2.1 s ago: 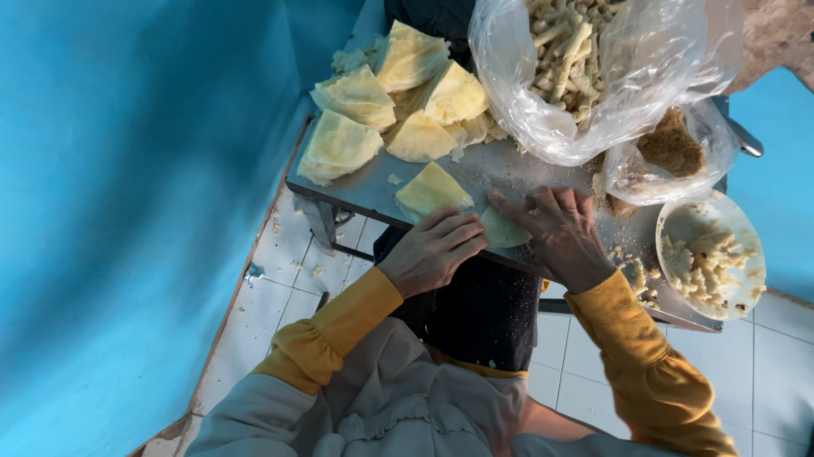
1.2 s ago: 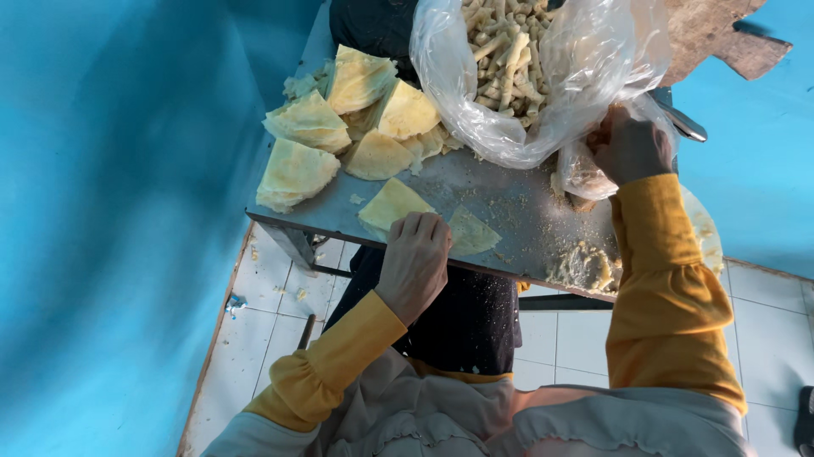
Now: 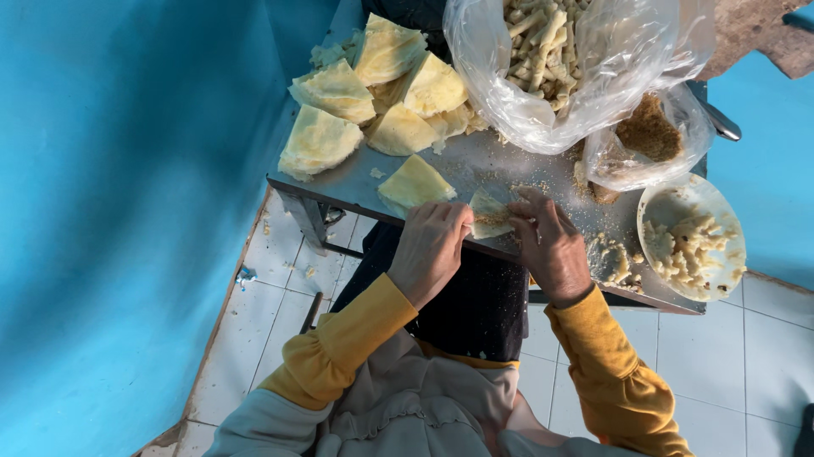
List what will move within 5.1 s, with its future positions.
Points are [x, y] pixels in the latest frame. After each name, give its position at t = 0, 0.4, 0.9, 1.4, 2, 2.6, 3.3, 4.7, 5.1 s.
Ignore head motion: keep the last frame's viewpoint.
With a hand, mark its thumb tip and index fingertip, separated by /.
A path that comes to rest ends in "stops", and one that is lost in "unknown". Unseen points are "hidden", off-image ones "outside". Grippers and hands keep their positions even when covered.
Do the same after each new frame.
thin triangular pastry wrapper: [490, 216] [494, 217] [487, 210] [486, 202] [492, 200] [491, 195] [485, 202] hidden hidden
left hand: [466, 228]/[467, 224] [470, 238]/[485, 214] [475, 234]/[481, 219] [479, 228]/[483, 213] [475, 210]/[481, 198] [475, 212]/[476, 199] [469, 225]/[469, 206] [377, 156]/[387, 139] [376, 165]/[386, 153]
right hand: [520, 215]/[520, 199] [525, 215]/[524, 192] [509, 228]/[507, 190] [504, 212]/[502, 165] [498, 202]/[497, 162] [503, 201]/[508, 160] [506, 204]/[505, 180] [425, 182]/[426, 149] [415, 202]/[415, 148]

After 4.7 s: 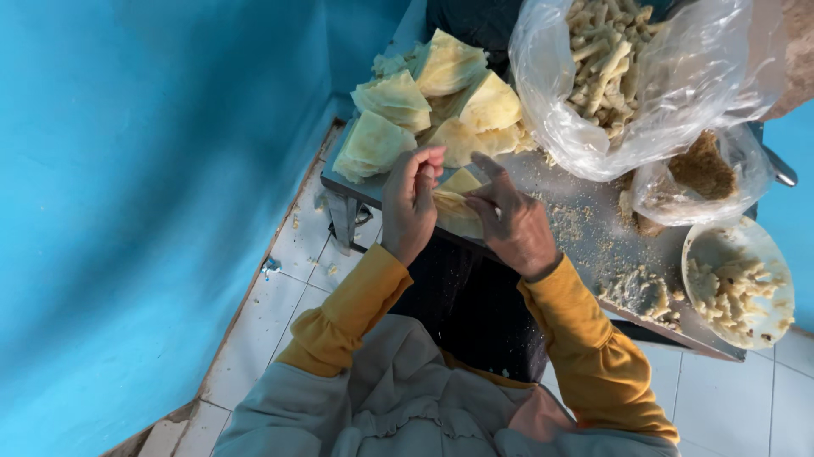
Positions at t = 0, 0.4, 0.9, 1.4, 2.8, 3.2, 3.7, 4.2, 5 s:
thin triangular pastry wrapper: [457, 198] [456, 199] [455, 200] [463, 194] [530, 243] [531, 242] [531, 244] [524, 245] [524, 244]
left hand: [430, 168]/[442, 152] [428, 177]/[439, 166] [426, 175]/[436, 164] [457, 221]/[466, 209] [510, 266]/[510, 251] [510, 268]/[513, 245] [507, 266]/[509, 252] stops
right hand: [472, 198]/[478, 166] [463, 216]/[471, 164] [465, 210]/[473, 166] [483, 194]/[491, 167] [681, 338]/[664, 302] [655, 354]/[645, 308] [627, 287]/[602, 267] [528, 260]/[530, 212] [541, 250]/[534, 216]

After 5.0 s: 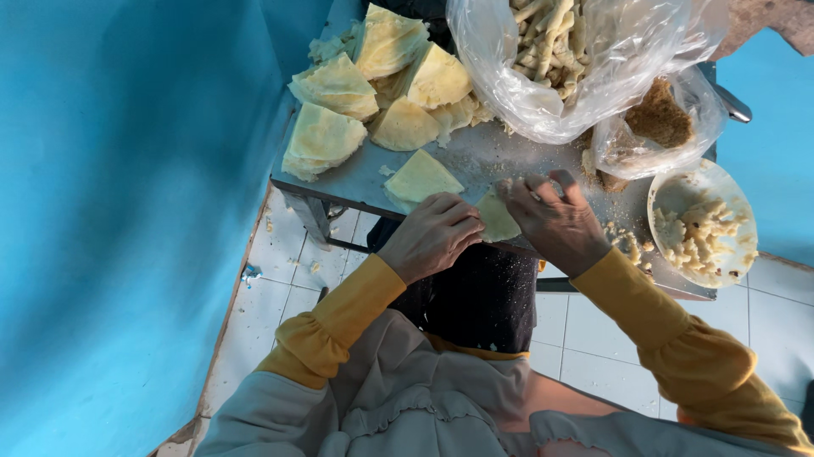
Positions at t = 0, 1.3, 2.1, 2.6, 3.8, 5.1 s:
thin triangular pastry wrapper: [496, 218] [493, 218] [500, 213] [494, 214] [494, 208] [495, 200]
left hand: [477, 241]/[479, 230] [476, 239]/[477, 230] [481, 236]/[478, 224] [479, 232]/[475, 225] [479, 238]/[487, 224] [478, 224]/[482, 210]
right hand: [514, 221]/[502, 188] [514, 235]/[502, 202] [631, 89]/[658, 68] [509, 217]/[515, 195] [507, 243]/[518, 207] [509, 216]/[522, 180]

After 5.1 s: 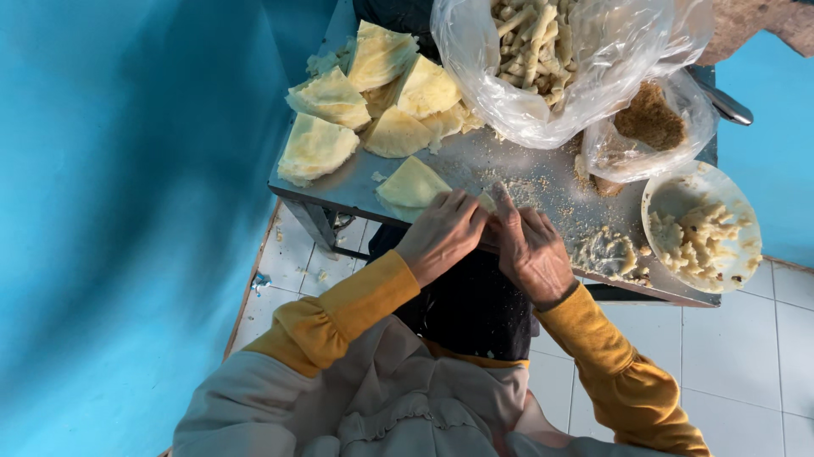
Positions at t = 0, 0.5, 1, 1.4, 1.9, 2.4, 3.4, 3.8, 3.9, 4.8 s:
thin triangular pastry wrapper: [412, 184] [412, 184] [412, 184] [412, 184] [412, 184] [405, 178] [469, 217] [481, 224] [475, 229] [478, 203]
left hand: [472, 230]/[475, 216] [471, 229]/[474, 209] [468, 239]/[461, 219] [479, 198]/[462, 155] [412, 228]/[419, 212] [418, 228]/[420, 212] [466, 212]/[460, 205] [468, 226]/[470, 216] [464, 226]/[468, 216] [439, 205]/[449, 179]
right hand: [501, 221]/[509, 184] [502, 215]/[503, 168] [508, 234]/[504, 198] [512, 221]/[499, 155] [586, 53]/outside [432, 181]/[432, 138] [487, 224]/[504, 186] [479, 240]/[507, 204] [486, 239]/[511, 207] [503, 216]/[513, 190]

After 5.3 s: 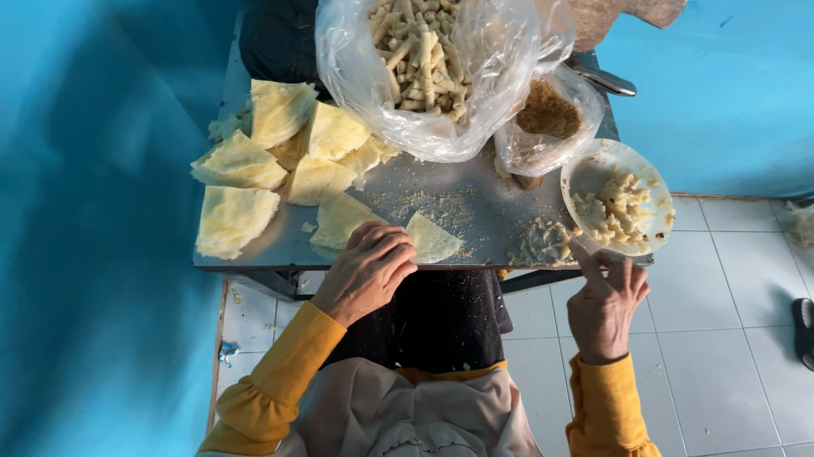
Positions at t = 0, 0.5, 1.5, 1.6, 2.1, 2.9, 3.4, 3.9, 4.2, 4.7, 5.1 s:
left hand: [414, 267]/[411, 255] [414, 271]/[415, 253] [410, 266]/[411, 255] [410, 266]/[411, 255] [409, 264]/[411, 254] [409, 266]/[410, 256] [411, 265]/[405, 260] [401, 255]/[387, 247] [394, 249]/[388, 247] [405, 247]/[398, 248] [418, 273]/[424, 251]
right hand: [596, 286]/[571, 247] [577, 277]/[547, 252] [451, 234]/[420, 210] [445, 246]/[415, 212] [463, 257]/[419, 233] [484, 231]/[464, 227] [518, 118]/[533, 95] [525, 110]/[548, 76] [438, 235]/[437, 202] [467, 240]/[467, 225] [466, 240]/[461, 210]

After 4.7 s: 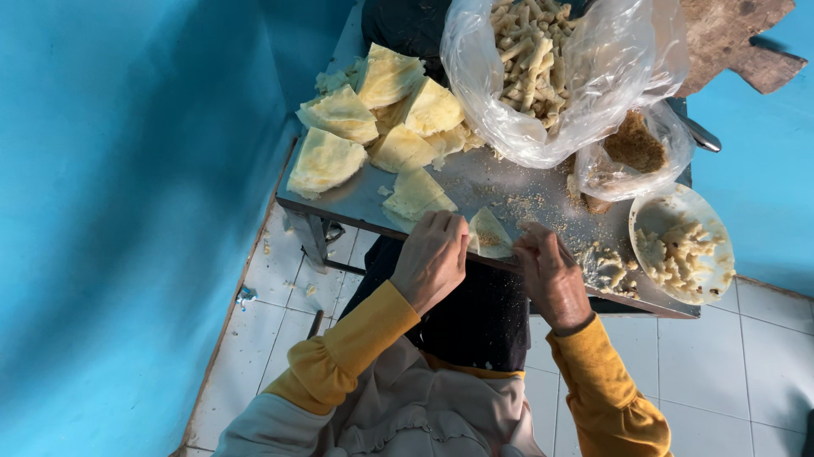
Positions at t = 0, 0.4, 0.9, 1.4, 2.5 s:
thin triangular pastry wrapper: [490, 235] [494, 235] [489, 225] [488, 220] [491, 215]
left hand: [466, 236]/[459, 235] [472, 263]/[485, 243] [469, 248]/[480, 236] [475, 246]/[479, 231] [471, 242]/[471, 228]
right hand: [522, 246]/[527, 231] [523, 245]/[527, 215] [496, 255]/[504, 213] [496, 238]/[508, 203] [501, 226]/[506, 196]

